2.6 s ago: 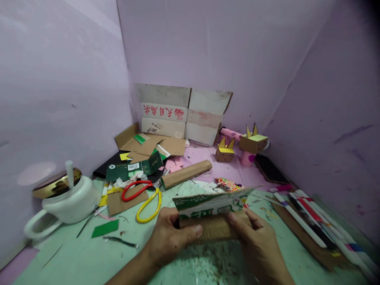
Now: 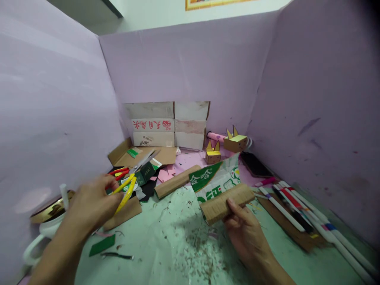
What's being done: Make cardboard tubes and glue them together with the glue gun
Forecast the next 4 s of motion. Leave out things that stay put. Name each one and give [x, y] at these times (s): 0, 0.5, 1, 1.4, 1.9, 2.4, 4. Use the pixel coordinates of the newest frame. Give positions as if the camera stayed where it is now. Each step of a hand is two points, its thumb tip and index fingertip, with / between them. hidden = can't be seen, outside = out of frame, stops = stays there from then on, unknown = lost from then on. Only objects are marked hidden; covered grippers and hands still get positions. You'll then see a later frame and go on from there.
short rolled cardboard tube: [227, 203] [241, 196] [233, 198] [227, 203] [226, 204] stops
green and white printed cardboard piece: [217, 179] [230, 172] [219, 176] [211, 182] [210, 181] [210, 181] [205, 182]
red and yellow scissors: [128, 180] [154, 201] [178, 219] [176, 221] [177, 220] [176, 221] [175, 224]
right hand: [229, 195]/[230, 191] [243, 188]/[242, 187] [234, 195]/[234, 191] [225, 203]/[227, 197] [224, 204]/[227, 199] [225, 202]/[225, 197] [224, 202]/[222, 197]

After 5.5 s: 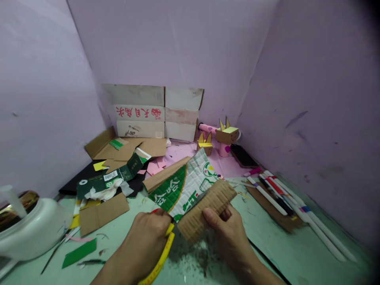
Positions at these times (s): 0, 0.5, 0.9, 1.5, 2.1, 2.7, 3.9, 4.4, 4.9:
short rolled cardboard tube: [207, 211] [204, 210] [201, 213] [200, 213] [205, 195] [159, 242] [209, 162] [203, 167] [201, 169]
green and white printed cardboard piece: [185, 185] [184, 184] [180, 187] [181, 186] [214, 168] [203, 253] [239, 187] [234, 192] [233, 194]
red and yellow scissors: [167, 233] [167, 229] [164, 229] [161, 226] [156, 211] [154, 200] hidden hidden [172, 224]
left hand: [160, 228]/[169, 233] [161, 225]/[165, 233] [157, 227]/[160, 238] [159, 224]/[160, 236] [171, 191]/[164, 191] [173, 217]/[172, 184] unknown
right hand: [205, 210]/[201, 202] [218, 194]/[211, 188] [218, 199]/[212, 188] [217, 202]/[211, 190] [217, 202]/[219, 192] [201, 202]/[181, 211] [222, 196]/[214, 184] [217, 199]/[211, 186] [217, 202]/[211, 186]

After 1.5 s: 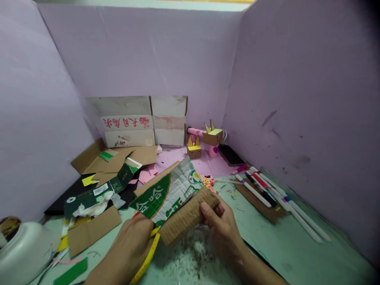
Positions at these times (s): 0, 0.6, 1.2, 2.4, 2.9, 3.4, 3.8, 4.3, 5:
short rolled cardboard tube: [189, 216] [192, 199] [149, 251] [194, 166] [189, 171] [187, 174] [187, 174] [184, 177] [182, 172]
green and white printed cardboard piece: [169, 192] [200, 170] [206, 244] [222, 188] [219, 193] [219, 195] [217, 195] [215, 197] [223, 188]
red and yellow scissors: [153, 235] [146, 220] [148, 206] hidden hidden [164, 232] stops
left hand: [151, 233]/[153, 245] [159, 198]/[154, 199] [161, 224]/[160, 191] unknown
right hand: [202, 203]/[198, 193] [203, 203]/[206, 194] [187, 205]/[170, 217] [207, 197]/[202, 187] [203, 201]/[199, 189] [202, 204]/[199, 188] [204, 203]/[198, 195] [205, 207]/[201, 200] [209, 205]/[206, 197]

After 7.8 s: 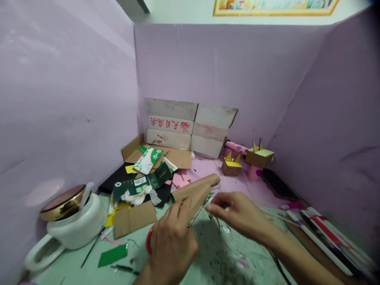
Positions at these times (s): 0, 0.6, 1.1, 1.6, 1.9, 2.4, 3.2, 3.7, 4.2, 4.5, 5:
short rolled cardboard tube: [195, 205] [202, 203] [236, 234] [225, 238] [225, 239] [222, 232] [242, 256] [246, 251] [241, 247] [235, 239] [226, 237]
left hand: [182, 226]/[190, 200] [194, 216]/[193, 200] [217, 235]/[210, 214] [213, 227]/[212, 235] [214, 225]/[208, 238] [208, 219]/[201, 228] [241, 261]/[238, 283] [225, 242]/[225, 260] [222, 234]/[213, 241] [219, 228]/[209, 237] [209, 224]/[202, 233]
right hand: [205, 205]/[213, 213] [267, 202]/[266, 189] [242, 222]/[217, 208] [234, 250]/[213, 224] [232, 257]/[210, 222] [235, 232]/[229, 207] [245, 270]/[233, 242] [254, 270]/[243, 234] [253, 259]/[241, 235] [264, 248]/[255, 224] [260, 250]/[259, 257]

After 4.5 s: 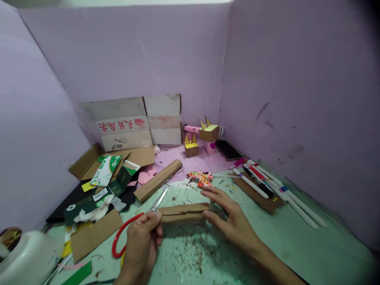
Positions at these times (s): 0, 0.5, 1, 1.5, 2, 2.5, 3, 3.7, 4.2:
short rolled cardboard tube: [183, 213] [175, 214] [182, 212] [186, 216] [184, 217] [182, 222] [185, 216] [170, 225] [168, 229]
left hand: [165, 211]/[160, 221] [160, 210]/[156, 221] [160, 211]/[156, 215] [168, 216]/[164, 228] [165, 213]/[161, 225] [177, 227]/[180, 206] [168, 219]/[161, 199] [163, 220]/[162, 205] [165, 215]/[165, 202]
right hand: [203, 210]/[198, 193] [200, 212]/[197, 219] [201, 200]/[206, 213] [203, 202]/[208, 214] [199, 210]/[199, 194] [191, 225]/[181, 211] [194, 219]/[186, 206] [204, 188]/[212, 191] [205, 181]/[203, 189]

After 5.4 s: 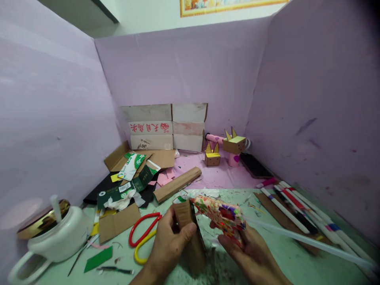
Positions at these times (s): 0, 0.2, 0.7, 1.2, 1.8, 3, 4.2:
short rolled cardboard tube: [190, 237] [190, 237] [190, 237] [187, 232] [183, 225] [174, 216] [163, 207]
colorful patterned glue gun: [221, 215] [221, 215] [222, 218] [219, 222] [218, 227] [217, 232] [218, 233]
left hand: [196, 224]/[190, 205] [195, 223]/[191, 205] [195, 223]/[191, 206] [191, 217]/[186, 204] [186, 212]/[179, 201] [174, 203]/[168, 194] [159, 195]/[155, 188]
right hand: [219, 234]/[211, 223] [220, 235]/[211, 227] [222, 237]/[215, 236] [220, 241]/[214, 244] [218, 246]/[220, 258] [219, 247]/[206, 227] [218, 251]/[207, 229]

